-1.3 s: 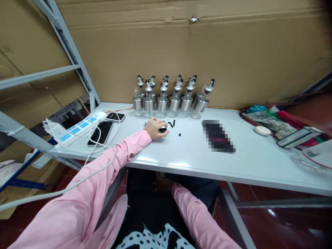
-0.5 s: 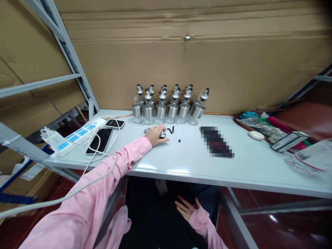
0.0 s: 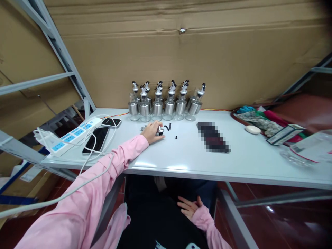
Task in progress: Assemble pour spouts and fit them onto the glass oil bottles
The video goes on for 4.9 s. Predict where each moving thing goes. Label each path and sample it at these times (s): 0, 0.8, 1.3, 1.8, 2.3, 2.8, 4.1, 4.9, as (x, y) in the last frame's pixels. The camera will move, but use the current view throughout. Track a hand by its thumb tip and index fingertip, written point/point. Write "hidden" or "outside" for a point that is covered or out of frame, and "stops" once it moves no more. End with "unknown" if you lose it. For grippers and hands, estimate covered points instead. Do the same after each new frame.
silver pour spout with black stopper base: (160, 130) (156, 125) (163, 122) (163, 123) (163, 120) (160, 122) (160, 127) (161, 124)
left hand: (162, 136)/(162, 128) (158, 126)/(154, 121) (159, 127)/(157, 119) (163, 125)/(159, 129) (158, 123)/(156, 118) (159, 126)/(158, 125) (159, 131)/(156, 132) (160, 130)/(159, 130)
right hand: (197, 196)/(178, 199) (161, 121)/(167, 120) (162, 125)/(162, 121) (165, 126)/(163, 123) (163, 123)/(165, 119) (163, 124)/(162, 119) (161, 130)/(160, 125) (163, 130)/(164, 124)

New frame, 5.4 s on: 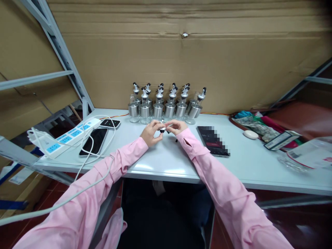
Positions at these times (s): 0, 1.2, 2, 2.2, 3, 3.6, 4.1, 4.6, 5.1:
left hand: (161, 134)/(165, 127) (157, 133)/(160, 119) (161, 132)/(161, 127) (161, 132)/(161, 129) (158, 134)/(159, 129) (158, 135)/(162, 123) (159, 137)/(161, 124) (161, 136)/(161, 122) (161, 138)/(162, 126)

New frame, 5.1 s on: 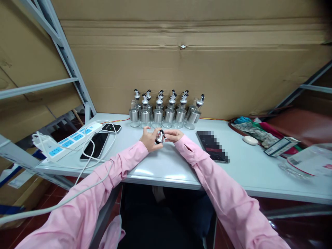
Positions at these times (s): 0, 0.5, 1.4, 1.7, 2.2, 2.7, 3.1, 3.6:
silver pour spout with black stopper base: (159, 138) (159, 137) (158, 136) (158, 137) (159, 137) (160, 137) (168, 133) (174, 132)
left hand: (160, 143)/(162, 131) (161, 142)/(162, 130) (158, 143)/(163, 127) (157, 143)/(162, 130) (158, 142)/(162, 129) (159, 142)/(164, 128) (158, 137)/(158, 124) (151, 142)/(156, 132)
right hand: (164, 136)/(161, 133) (163, 138)/(160, 134) (162, 136)/(160, 132) (164, 136)/(162, 133) (164, 136)/(160, 134) (163, 136)/(160, 136) (169, 125)/(170, 129) (171, 125)/(175, 123)

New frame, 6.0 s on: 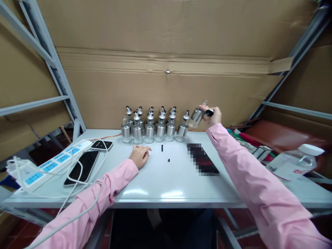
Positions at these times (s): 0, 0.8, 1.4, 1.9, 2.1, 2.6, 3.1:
silver pour spout with black stopper base: (209, 113) (179, 156) (165, 134) (160, 142) (160, 145) (162, 148) (182, 141)
black spout lever: hidden (175, 147) (173, 129) (165, 135) (164, 138) (166, 142) (187, 136)
glass oil bottle with steel sleeve: (197, 116) (158, 162) (159, 163) (159, 164) (160, 166) (161, 166) (170, 158)
left hand: (147, 154)/(151, 152) (141, 155)/(146, 152) (144, 154)/(148, 154) (151, 161)/(155, 151) (157, 169)/(158, 154) (158, 173)/(160, 156) (155, 160)/(155, 146)
right hand: (211, 107)/(205, 109) (174, 152)/(163, 158) (167, 124)/(156, 136) (158, 134)/(150, 141) (155, 139)/(150, 144) (158, 143)/(157, 152) (174, 143)/(174, 139)

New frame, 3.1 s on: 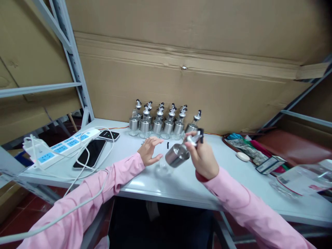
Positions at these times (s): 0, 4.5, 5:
silver pour spout with black stopper base: (195, 139) (197, 109) (197, 109)
black spout lever: (201, 135) (199, 106) (199, 106)
glass oil bottle with steel sleeve: (177, 156) (190, 122) (190, 122)

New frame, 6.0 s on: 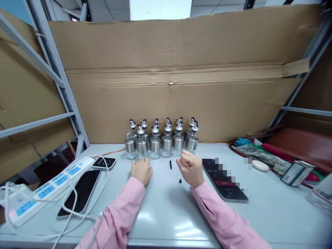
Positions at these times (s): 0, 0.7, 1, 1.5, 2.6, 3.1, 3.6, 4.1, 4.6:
silver pour spout: (151, 166) (162, 165) (164, 168) (166, 167) (165, 166) (165, 165) (165, 167) (164, 166) (172, 158)
left hand: (149, 167)/(148, 164) (161, 166)/(159, 167) (163, 168)/(162, 170) (173, 181)/(161, 176) (170, 180)/(162, 173) (170, 179)/(163, 173) (167, 178)/(163, 175) (168, 177)/(162, 174) (155, 173)/(152, 164)
right hand: (181, 158)/(192, 168) (168, 159)/(169, 160) (165, 161)/(161, 161) (167, 164)/(164, 163) (169, 166)/(165, 164) (171, 160)/(169, 159) (170, 162)/(172, 164) (169, 159)/(163, 164) (173, 150)/(172, 157)

